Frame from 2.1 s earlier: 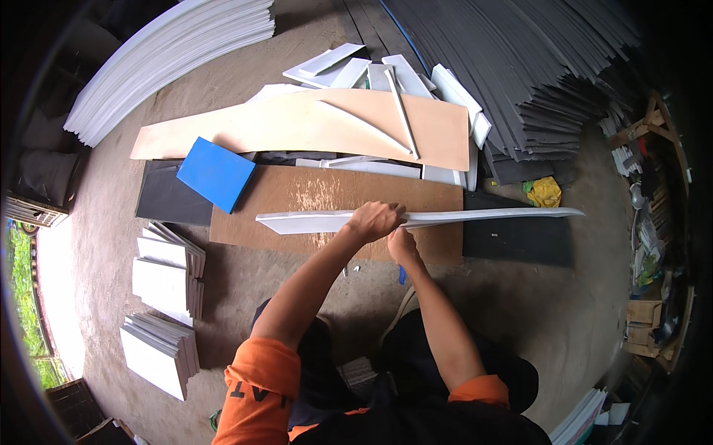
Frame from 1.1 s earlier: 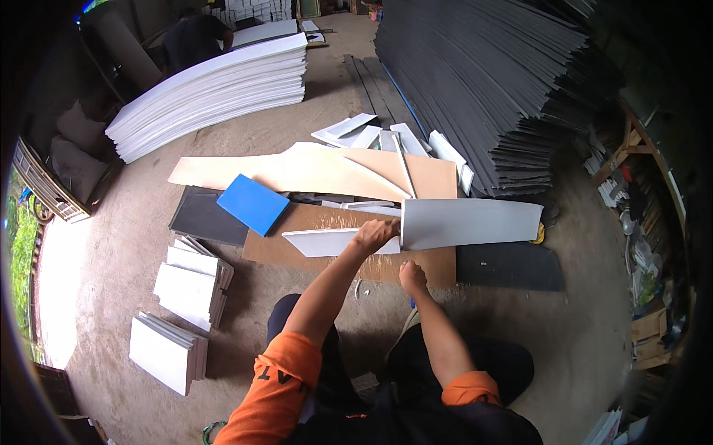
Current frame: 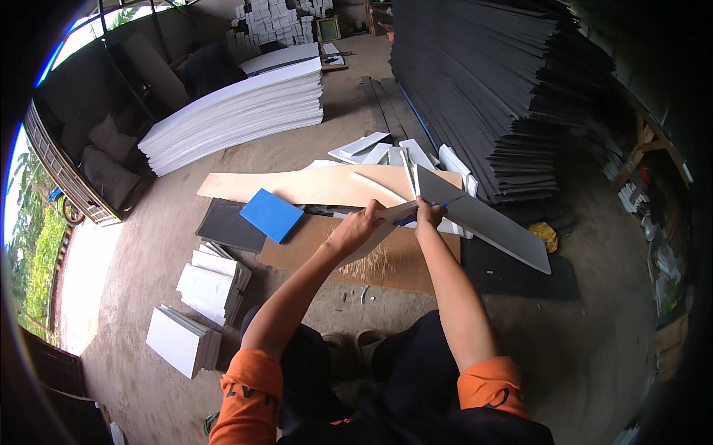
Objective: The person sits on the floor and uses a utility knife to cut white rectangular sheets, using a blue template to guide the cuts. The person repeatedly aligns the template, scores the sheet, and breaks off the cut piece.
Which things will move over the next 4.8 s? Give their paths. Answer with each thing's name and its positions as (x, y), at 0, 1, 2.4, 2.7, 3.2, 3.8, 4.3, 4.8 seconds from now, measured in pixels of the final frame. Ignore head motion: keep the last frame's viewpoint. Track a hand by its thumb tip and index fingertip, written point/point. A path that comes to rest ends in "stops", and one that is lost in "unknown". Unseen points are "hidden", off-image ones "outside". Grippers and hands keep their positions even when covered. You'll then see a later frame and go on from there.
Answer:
blue rectangular template: (271, 215) (271, 215) (289, 208) (342, 245) (346, 253) (341, 244) stops
blue utility knife: (421, 215) (399, 208) (371, 215) (409, 243) (403, 251) stops
white foam sheet: (377, 231) (346, 223) (349, 251) (347, 244) (343, 233) hidden hidden hidden
long white foam offcut: (486, 220) (500, 246) stops
left hand: (386, 222)/(380, 208) (278, 221)/(272, 213) (266, 243)/(267, 242) (293, 249)/(300, 250) (310, 269)/(303, 263) (304, 260)/(299, 248) (307, 267)/(302, 251) (307, 266)/(302, 253)
right hand: (423, 197)/(438, 204) (386, 209)/(395, 202) (383, 223)/(388, 223) (420, 259)/(425, 249) (395, 248)/(398, 241) (390, 245)/(392, 235) stops

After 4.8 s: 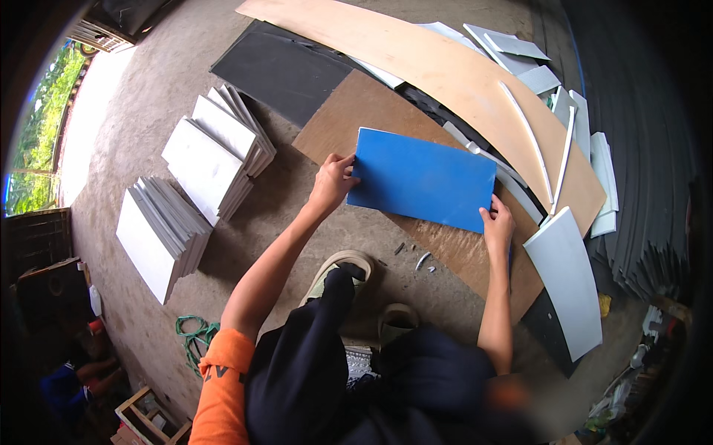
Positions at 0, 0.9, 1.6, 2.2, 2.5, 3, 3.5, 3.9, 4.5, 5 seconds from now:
blue rectangular template: (422, 179) (423, 180) (423, 180) (425, 197) (423, 155) (419, 106) (412, 155) (406, 171) (391, 166) (390, 164)
blue utility knife: (510, 269) (510, 269) (510, 269) (510, 269) (510, 269) (510, 269) (510, 269) (511, 244) (468, 179) (445, 127)
left hand: (356, 181)/(356, 156) (354, 181)/(353, 155) (360, 177)/(351, 160) (358, 196)/(351, 168) (344, 144)/(335, 107) (392, 143)/(375, 127) (388, 171)/(379, 165) (377, 187)/(370, 177) (382, 184)/(367, 139) (404, 210)/(403, 138)
right hand: (482, 210)/(492, 196) (482, 210)/(489, 197) (481, 208)/(489, 195) (484, 225)/(490, 208) (485, 217)/(490, 202) (445, 192)/(448, 180) (464, 224)/(464, 221) (498, 238)/(505, 230) (466, 166)/(457, 187) (435, 132)/(439, 136)

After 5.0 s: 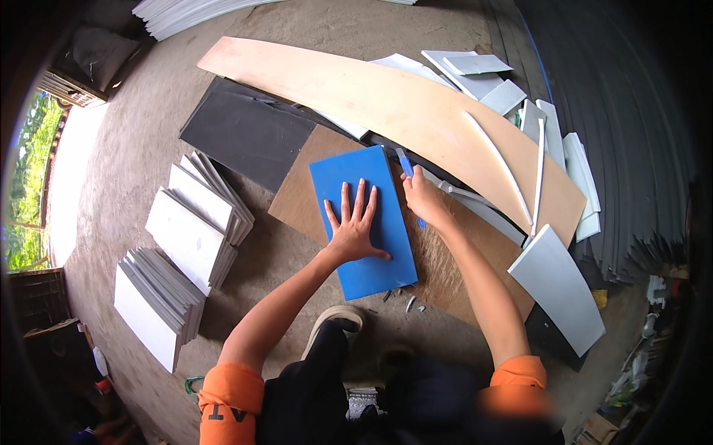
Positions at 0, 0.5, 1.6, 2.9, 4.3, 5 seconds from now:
blue utility knife: (410, 180) (392, 156) (392, 158) (436, 281) (420, 194) (419, 187)
right hand: (403, 178)/(407, 180) (386, 160)/(397, 162) (385, 159)/(394, 160) (422, 249)/(425, 249) (404, 198)/(416, 194) (404, 191)/(415, 184)

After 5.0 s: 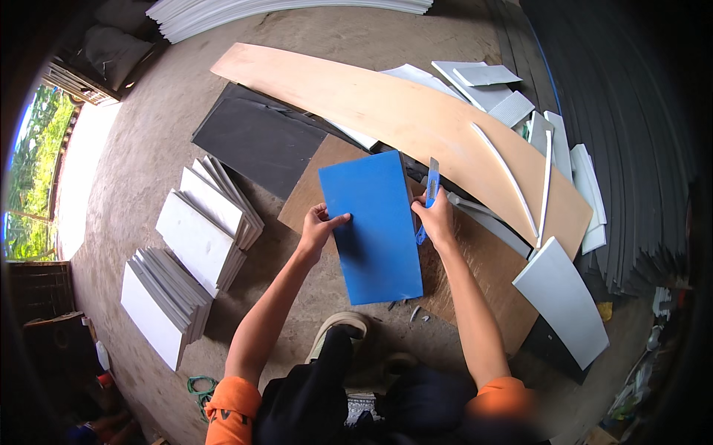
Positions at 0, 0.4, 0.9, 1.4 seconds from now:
blue rectangular template: (371, 227) (334, 214) (337, 226) (337, 226)
blue utility knife: (429, 199) (468, 185) (520, 179) (543, 256)
white foam sheet: hidden (407, 203) (443, 186) (446, 260)
left hand: (348, 215)/(337, 203) (303, 196)/(298, 189) (380, 157)/(340, 116) (474, 211)/(472, 185)
right hand: (415, 203)/(426, 195) (451, 184)/(463, 176) (492, 183)/(509, 172) (539, 254)/(539, 242)

